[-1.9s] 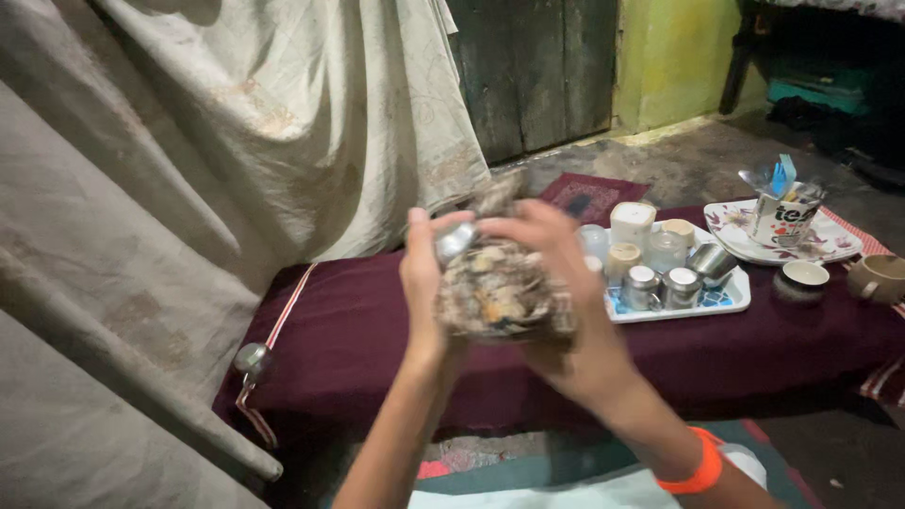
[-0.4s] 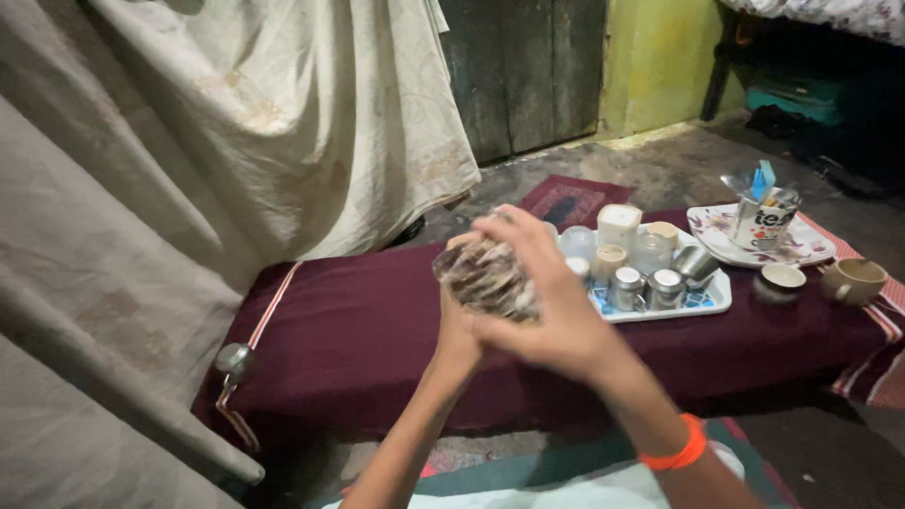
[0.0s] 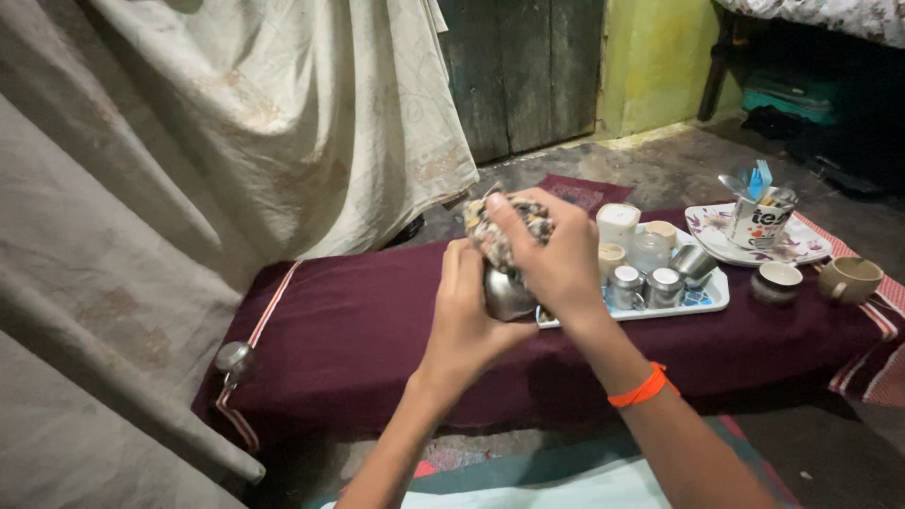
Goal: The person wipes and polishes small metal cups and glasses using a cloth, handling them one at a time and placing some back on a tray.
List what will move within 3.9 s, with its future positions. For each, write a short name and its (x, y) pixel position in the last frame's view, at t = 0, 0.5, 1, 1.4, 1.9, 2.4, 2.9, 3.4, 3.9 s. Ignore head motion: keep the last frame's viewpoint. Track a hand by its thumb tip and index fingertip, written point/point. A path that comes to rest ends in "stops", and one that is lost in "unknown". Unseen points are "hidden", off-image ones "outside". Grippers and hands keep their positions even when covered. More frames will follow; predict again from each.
small steel cup with handle: (508, 291) (492, 253) (487, 247) (474, 236) (479, 237) (485, 238) (473, 255) (460, 272) (418, 245)
brown patterned cloth: (506, 230) (535, 241) (522, 246) (531, 202) (504, 200) (555, 213) (488, 206) (477, 228) (499, 300)
left hand: (533, 314)/(499, 245) (466, 230)/(488, 220) (454, 215)/(485, 214) (424, 218)/(463, 205) (457, 226)/(475, 209) (455, 223)/(475, 217) (455, 230)/(472, 234) (398, 224)/(444, 235) (343, 203)/(376, 242)
right hand: (497, 202)/(502, 207) (512, 224)/(520, 203) (517, 210)/(524, 194) (518, 167)/(517, 160) (466, 180)/(470, 167) (530, 183)/(537, 170) (461, 180)/(468, 184) (482, 176)/(430, 203) (498, 256)/(487, 253)

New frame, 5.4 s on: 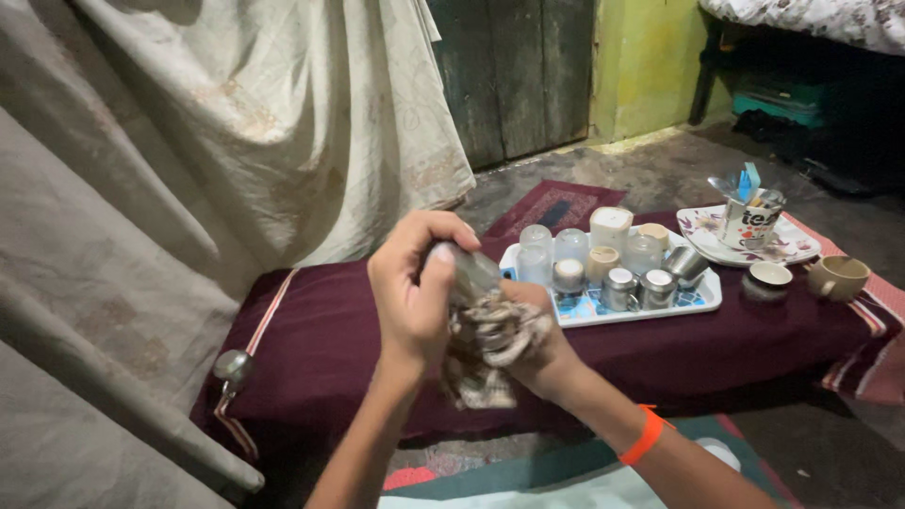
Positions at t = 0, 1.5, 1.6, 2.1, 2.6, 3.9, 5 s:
small steel cup with handle: (467, 273) (474, 233) (475, 236) (471, 277) (426, 210) (449, 215) (454, 233)
brown patterned cloth: (492, 339) (524, 293) (518, 303) (506, 320) (522, 266) (516, 262) (496, 266)
left hand: (448, 255)/(466, 243) (427, 221)/(475, 195) (423, 204)/(483, 200) (452, 201)/(474, 251) (410, 181)/(429, 188) (404, 178)/(459, 196) (418, 210)/(457, 209)
right hand: (476, 332)/(479, 325) (494, 291)/(495, 275) (502, 295)/(492, 277) (494, 310)/(482, 303) (498, 279)/(506, 255) (498, 266)/(501, 224) (454, 267)/(467, 250)

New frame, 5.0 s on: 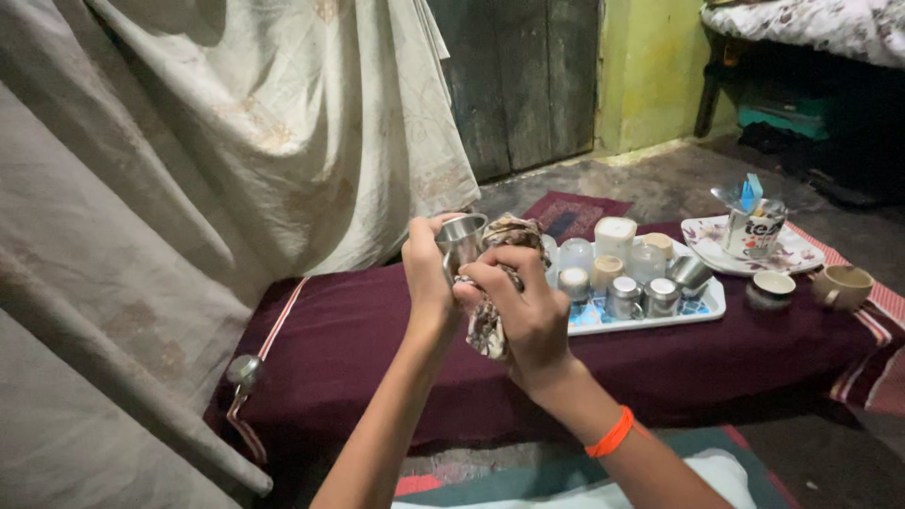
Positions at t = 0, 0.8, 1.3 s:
small steel cup with handle: (461, 245) (458, 265) (456, 281)
brown patterned cloth: (501, 276) (461, 249) (497, 202)
left hand: (426, 222)/(464, 221) (426, 234)/(460, 236) (409, 233)/(455, 225)
right hand: (460, 277)/(472, 261) (421, 290)/(425, 255) (474, 230)/(468, 212)

